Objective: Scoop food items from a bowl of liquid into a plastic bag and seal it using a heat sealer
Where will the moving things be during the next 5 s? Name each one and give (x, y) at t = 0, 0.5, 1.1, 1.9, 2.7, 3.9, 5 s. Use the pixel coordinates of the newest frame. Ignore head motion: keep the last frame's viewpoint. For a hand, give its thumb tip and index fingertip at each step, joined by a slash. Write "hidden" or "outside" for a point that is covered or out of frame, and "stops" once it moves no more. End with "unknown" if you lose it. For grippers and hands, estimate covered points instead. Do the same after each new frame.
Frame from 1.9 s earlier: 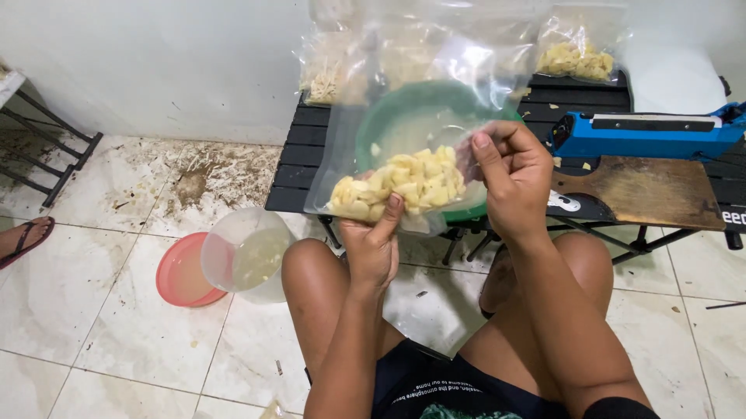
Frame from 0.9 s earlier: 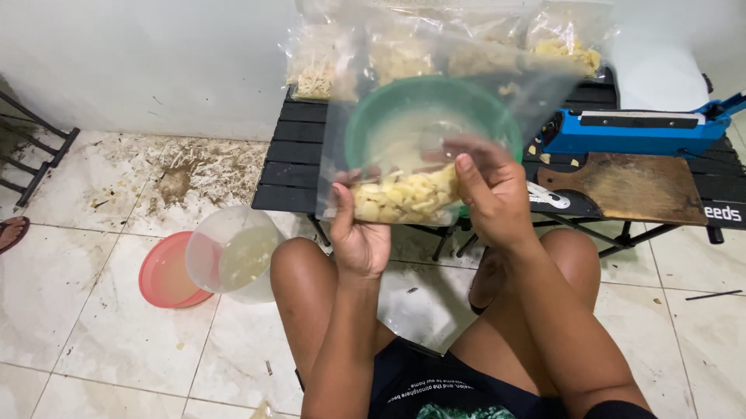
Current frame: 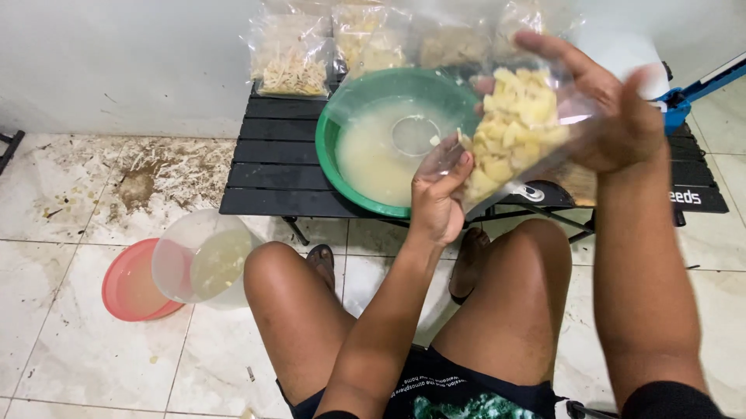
clear plastic bag of yellow slices: (495, 126) (517, 107) (507, 108) (474, 100) (465, 90) (462, 79) (472, 76)
left hand: (469, 161)/(460, 138) (484, 136)/(481, 124) (474, 139)/(473, 131) (463, 122)/(481, 106) (461, 118)/(476, 105) (454, 109)/(461, 97) (415, 132)/(441, 130)
right hand: (650, 78)/(519, 42) (514, 102)/(551, 54) (500, 100)/(531, 57) (467, 86)/(478, 47) (461, 82)/(473, 59) (448, 71)/(468, 40) (466, 52)/(496, 16)

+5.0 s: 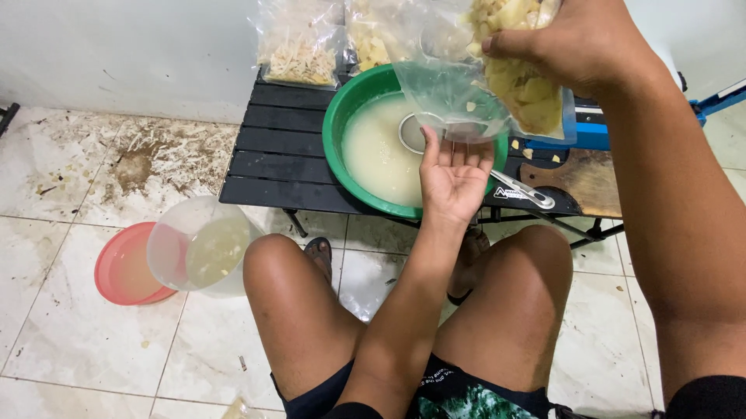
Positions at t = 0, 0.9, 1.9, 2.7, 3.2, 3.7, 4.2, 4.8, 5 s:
left hand: (425, 127)/(451, 126) (467, 132)/(464, 131) (460, 139)/(455, 134) (470, 146)/(475, 143) (476, 151)/(477, 148) (479, 153)/(481, 147) (477, 149)/(478, 145) (438, 134)/(448, 138) (440, 138)/(443, 139)
right hand: (486, 47)/(520, 10) (502, 49)/(527, 16) (498, 52)/(532, 36) (495, 55)/(526, 33) (493, 59)/(517, 28) (493, 57)/(522, 36) (493, 52)/(518, 32) (496, 58)/(521, 30) (496, 59)/(521, 27)

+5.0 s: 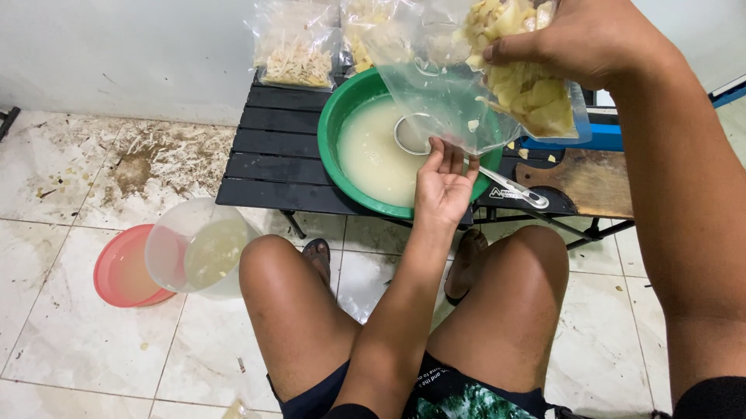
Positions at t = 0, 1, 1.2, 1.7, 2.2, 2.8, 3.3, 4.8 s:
clear plastic bag of yellow slices: (487, 77) (489, 77) (489, 76) (491, 77) (485, 86) (392, 117) (317, 144) (319, 142)
left hand: (435, 139)/(439, 140) (439, 147)/(439, 138) (435, 144)/(437, 140) (433, 144)/(440, 139) (410, 132)/(418, 127) (315, 28)/(324, 18) (227, 81)/(234, 77) (271, 93)/(266, 84)
right hand: (488, 61)/(513, 29) (493, 63)/(516, 34) (491, 62)/(518, 40) (493, 62)/(525, 27) (496, 62)/(510, 39) (450, 114)/(449, 107) (385, 142)/(386, 140) (489, 173)/(501, 177)

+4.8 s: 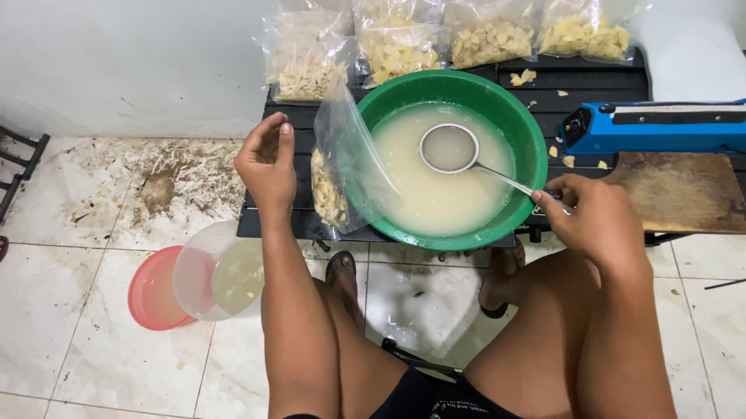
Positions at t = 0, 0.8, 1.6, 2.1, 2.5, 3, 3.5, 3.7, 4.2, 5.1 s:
metal strainer ladle: (449, 148) (466, 112) (427, 191) (423, 204) (430, 191) (451, 157) (447, 121) (417, 121) (410, 198) (429, 178)
right hand: (535, 195)/(547, 196) (573, 149)/(559, 152) (541, 214)/(532, 205) (541, 214)/(535, 216) (546, 207)/(543, 211) (566, 189)/(563, 191) (528, 140)/(540, 155) (505, 137)/(512, 154) (517, 199)/(514, 204) (541, 197)/(535, 199)

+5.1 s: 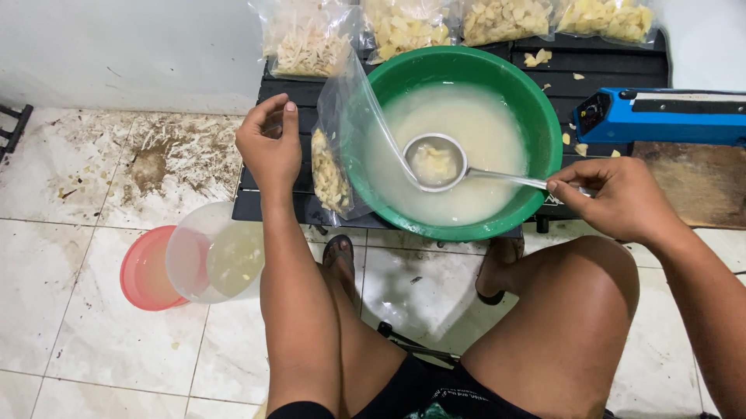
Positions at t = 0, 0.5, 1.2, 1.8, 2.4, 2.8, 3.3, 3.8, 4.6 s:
metal strainer ladle: (435, 162) (436, 169) (474, 128) (438, 173) (474, 96) (494, 127) (446, 194) (442, 171) (435, 151)
right hand: (553, 186)/(547, 188) (553, 189)/(549, 193) (588, 168)/(589, 158) (559, 198)/(554, 196) (610, 106)/(587, 111) (631, 136)/(620, 122) (570, 182)/(564, 181) (569, 172)/(564, 173) (555, 169)/(550, 166)

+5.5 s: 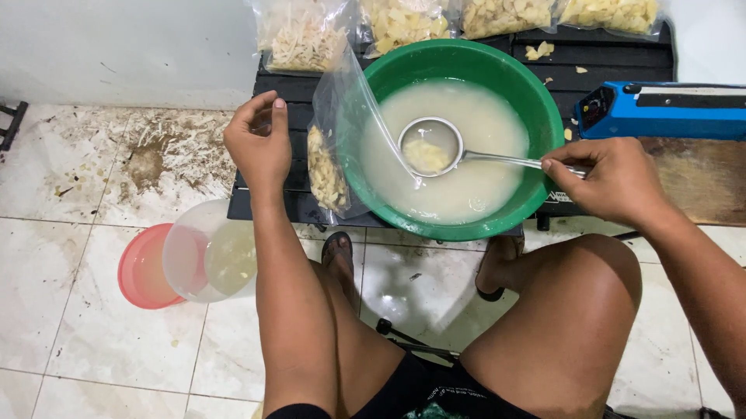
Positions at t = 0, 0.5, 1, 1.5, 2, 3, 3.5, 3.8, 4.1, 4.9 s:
metal strainer ladle: (430, 147) (429, 147) (434, 137) (475, 83) (483, 96) (483, 102) (498, 93) (476, 107) (494, 94) (474, 111)
left hand: (278, 103)/(277, 96) (278, 102)/(276, 94) (277, 103)/(276, 96) (278, 102)/(277, 95) (274, 103)/(273, 95) (285, 104)/(285, 97) (272, 114)/(273, 106) (276, 112)/(276, 104) (286, 109)/(286, 102) (292, 108)/(292, 102)
right hand: (551, 164)/(545, 162) (550, 167)/(544, 167) (557, 164)/(553, 166) (583, 172)/(580, 163) (566, 189)/(565, 181) (571, 191)/(565, 182) (570, 197)/(573, 186) (558, 196)/(560, 181) (568, 197)/(571, 185) (558, 201)/(560, 186)

